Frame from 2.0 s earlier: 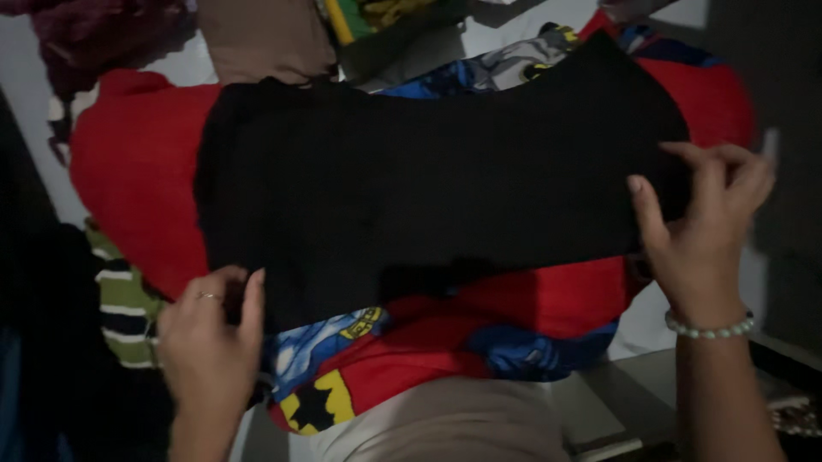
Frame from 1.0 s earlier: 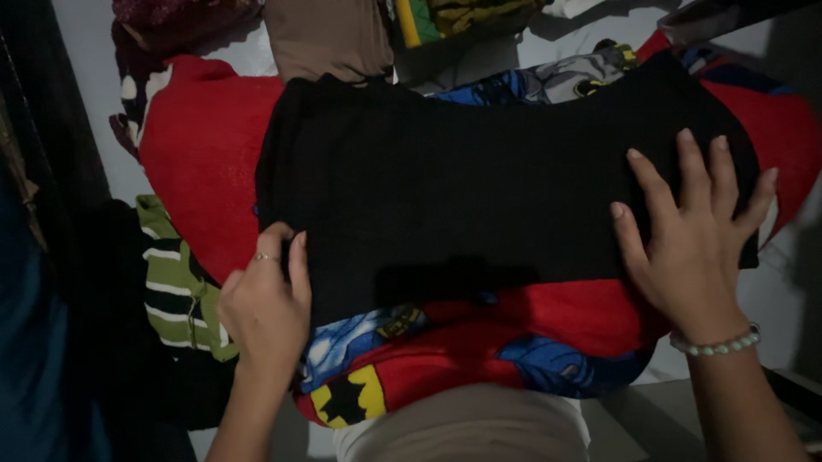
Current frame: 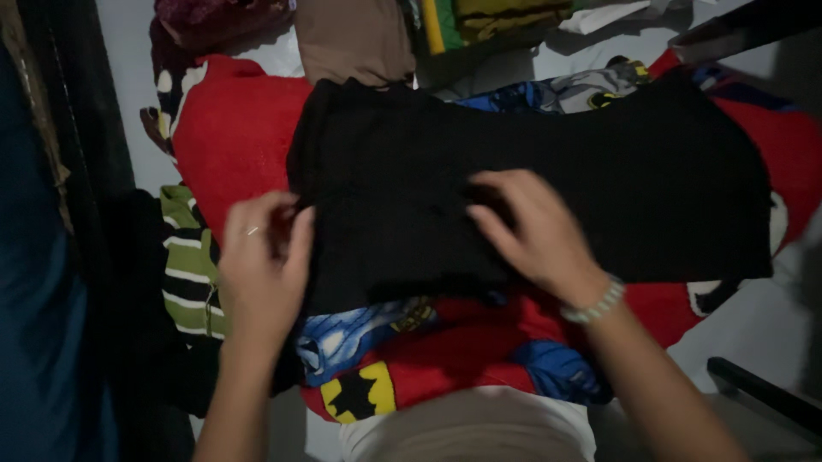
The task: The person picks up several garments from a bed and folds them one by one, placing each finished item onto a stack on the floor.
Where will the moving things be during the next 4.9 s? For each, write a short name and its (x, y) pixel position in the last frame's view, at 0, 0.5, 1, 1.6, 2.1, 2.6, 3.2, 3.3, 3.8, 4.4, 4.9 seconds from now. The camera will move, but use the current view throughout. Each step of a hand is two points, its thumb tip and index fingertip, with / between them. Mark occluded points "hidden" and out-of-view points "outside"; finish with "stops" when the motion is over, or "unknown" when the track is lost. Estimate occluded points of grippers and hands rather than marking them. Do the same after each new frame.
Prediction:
black garment: (529, 190) (528, 197) (528, 202) (534, 186) (533, 186) (536, 189) (539, 187) (539, 187) (513, 183) (521, 167) (516, 202)
left hand: (309, 220)/(296, 210) (305, 306)/(296, 308) (310, 312)/(297, 319) (368, 204)/(343, 172) (362, 191)/(359, 178) (347, 237)/(352, 222) (324, 256)/(335, 247) (315, 189)/(312, 171) (345, 86)/(324, 71) (305, 79)/(302, 61) (306, 183)/(302, 178)
right hand: (482, 218)/(485, 189) (641, 236)/(650, 188) (670, 232)/(688, 181) (443, 198)/(452, 182) (424, 216)/(441, 193) (449, 231)/(444, 207) (506, 225)/(496, 198) (544, 165)/(540, 131) (612, 104)/(613, 90) (738, 80)/(742, 58) (752, 178)/(760, 176)

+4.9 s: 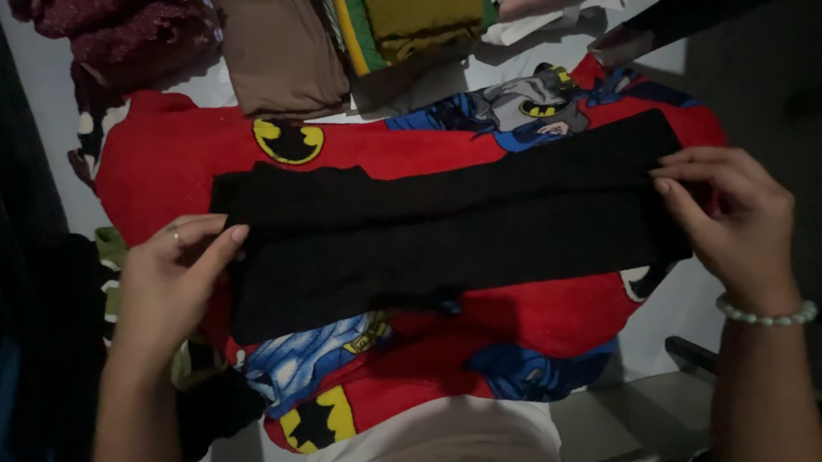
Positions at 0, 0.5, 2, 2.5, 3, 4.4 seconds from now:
left hand: (237, 239)/(234, 232) (256, 256)/(250, 247) (266, 250)/(254, 243) (273, 233)/(248, 240) (280, 223)/(258, 219) (199, 193)/(213, 181)
right hand: (662, 187)/(668, 185) (665, 175)/(695, 171) (372, 224)/(376, 209) (381, 214)/(375, 198) (361, 226)/(364, 210) (354, 288)/(318, 276)

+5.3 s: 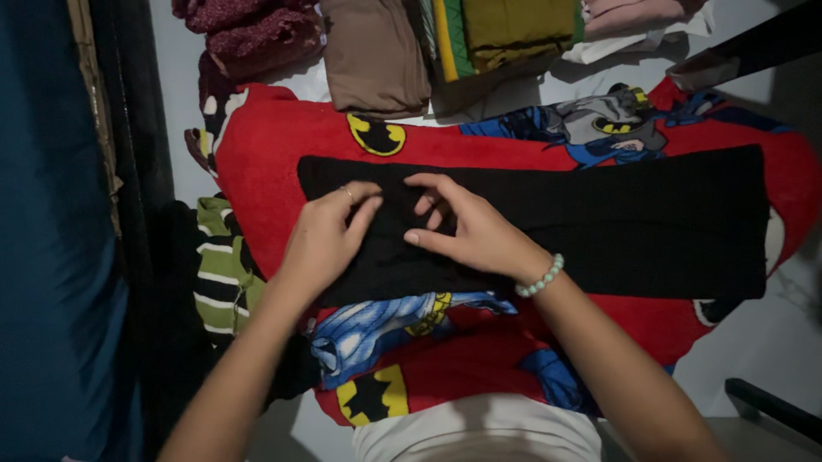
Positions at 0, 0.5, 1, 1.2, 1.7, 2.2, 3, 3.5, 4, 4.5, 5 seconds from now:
black garment: (537, 231) (540, 229) (515, 231) (523, 230) (526, 228) (530, 232) (535, 236) (540, 231) stops
left hand: (376, 203)/(374, 190) (363, 178)/(358, 177) (409, 227)/(416, 182) (403, 229)/(408, 180) (376, 243)/(371, 210) (335, 301)/(323, 300) (327, 312)/(317, 282) (354, 280)/(368, 264) (356, 216)/(357, 204) (354, 226)/(360, 217) (354, 267)/(368, 244)
right hand: (413, 235)/(408, 185) (433, 215)/(438, 165) (506, 222)/(506, 175) (598, 229)/(603, 182) (749, 244)/(773, 207) (750, 260)/(782, 251) (720, 261)/(766, 236) (460, 273)/(453, 255) (466, 221)/(468, 198) (466, 237)/(469, 216) (470, 272)/(458, 257)

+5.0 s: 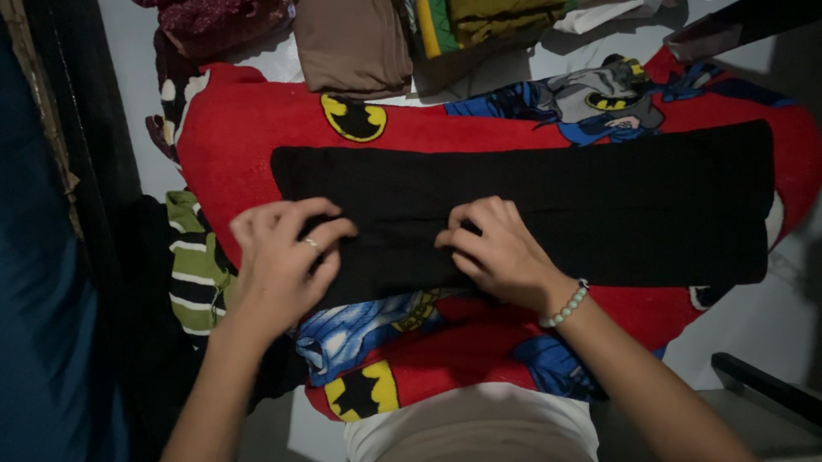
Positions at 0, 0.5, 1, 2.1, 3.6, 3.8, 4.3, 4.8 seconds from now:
black garment: (529, 216) (525, 217) (527, 217) (531, 217) (533, 222) (527, 219) (505, 226) (477, 229)
left hand: (335, 259)/(348, 234) (372, 239)/(372, 214) (373, 267)/(356, 248) (346, 198)/(356, 187) (375, 207)/(376, 176) (418, 208)/(418, 155) (476, 226)/(497, 173) (562, 234)/(573, 190)
right hand: (456, 259)/(443, 244) (456, 249)/(451, 234) (459, 252)/(454, 231) (428, 199)/(427, 167) (453, 204)/(460, 167) (598, 187)/(618, 134) (719, 215)/(764, 202) (642, 243)/(665, 203)

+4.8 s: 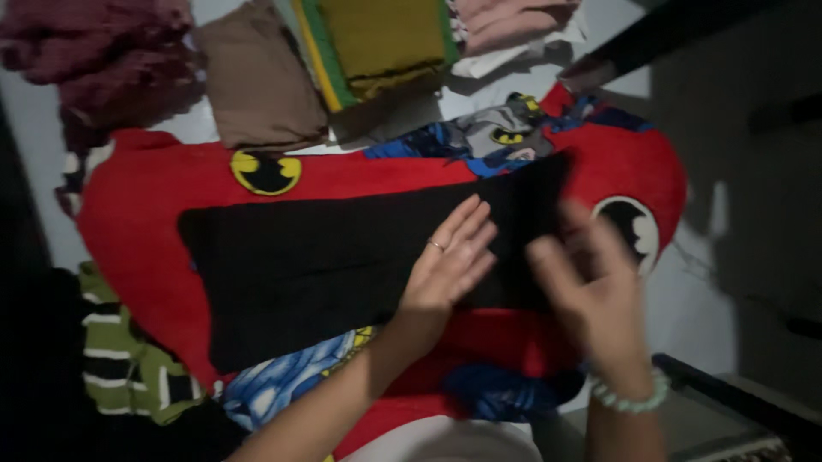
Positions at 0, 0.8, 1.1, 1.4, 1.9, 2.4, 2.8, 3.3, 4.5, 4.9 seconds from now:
black garment: (385, 259) (344, 262) (343, 262) (344, 258) (305, 262) (272, 276) (260, 271) (268, 248) (282, 260) (351, 208)
left hand: (464, 255)/(472, 209) (390, 222)/(389, 214) (384, 244)/(360, 206) (375, 249)/(354, 204) (248, 263)/(278, 239) (222, 267)/(250, 244) (209, 258)/(208, 248) (253, 272)/(242, 223) (336, 312)/(313, 241) (355, 267)/(347, 195)
right hand: (536, 253)/(551, 213) (416, 256)/(406, 208) (453, 240)/(458, 191) (468, 247)/(493, 211) (359, 272)/(369, 207) (291, 285)/(275, 234) (263, 289)/(239, 240) (267, 291)/(253, 233) (339, 245)/(330, 225) (398, 194)/(382, 160)

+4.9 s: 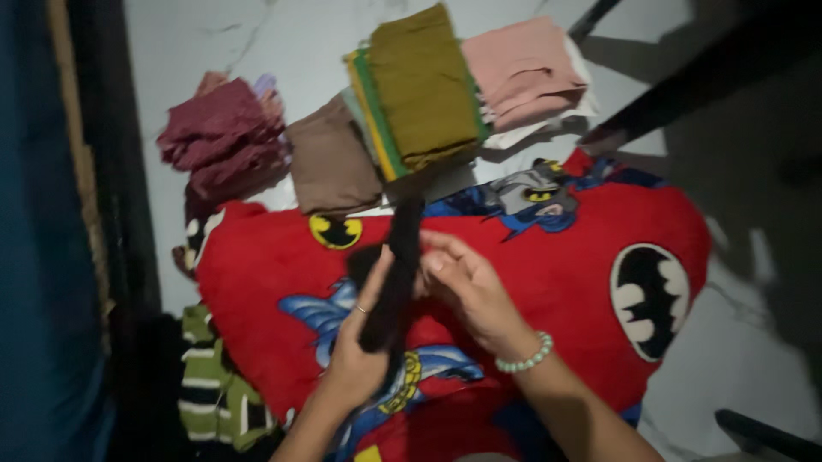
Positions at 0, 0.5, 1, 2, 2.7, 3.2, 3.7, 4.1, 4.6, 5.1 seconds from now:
black garment: (393, 276) (507, 186) (501, 101) (516, 95) stops
green, black and white striped garment: (216, 391) (216, 391) (216, 391) (216, 391) (201, 380) (253, 319) (512, 227) (411, 266) (415, 264) (394, 262)
left hand: (397, 325)/(390, 266) (472, 162)/(506, 165) (488, 129)/(471, 69) (181, 304)/(177, 284) (207, 397)/(191, 385) (286, 367)/(271, 342) (272, 385)/(215, 380) (340, 378)/(302, 338) (355, 309)/(341, 271) (303, 283)/(298, 254)
right hand: (430, 264)/(417, 238) (550, 164)/(544, 148) (525, 88)/(538, 70) (350, 199)/(334, 179) (246, 369)/(224, 365) (361, 318)/(348, 303) (531, 216)/(533, 221) (460, 266)/(469, 277) (447, 231)/(441, 230) (461, 232)/(456, 228)

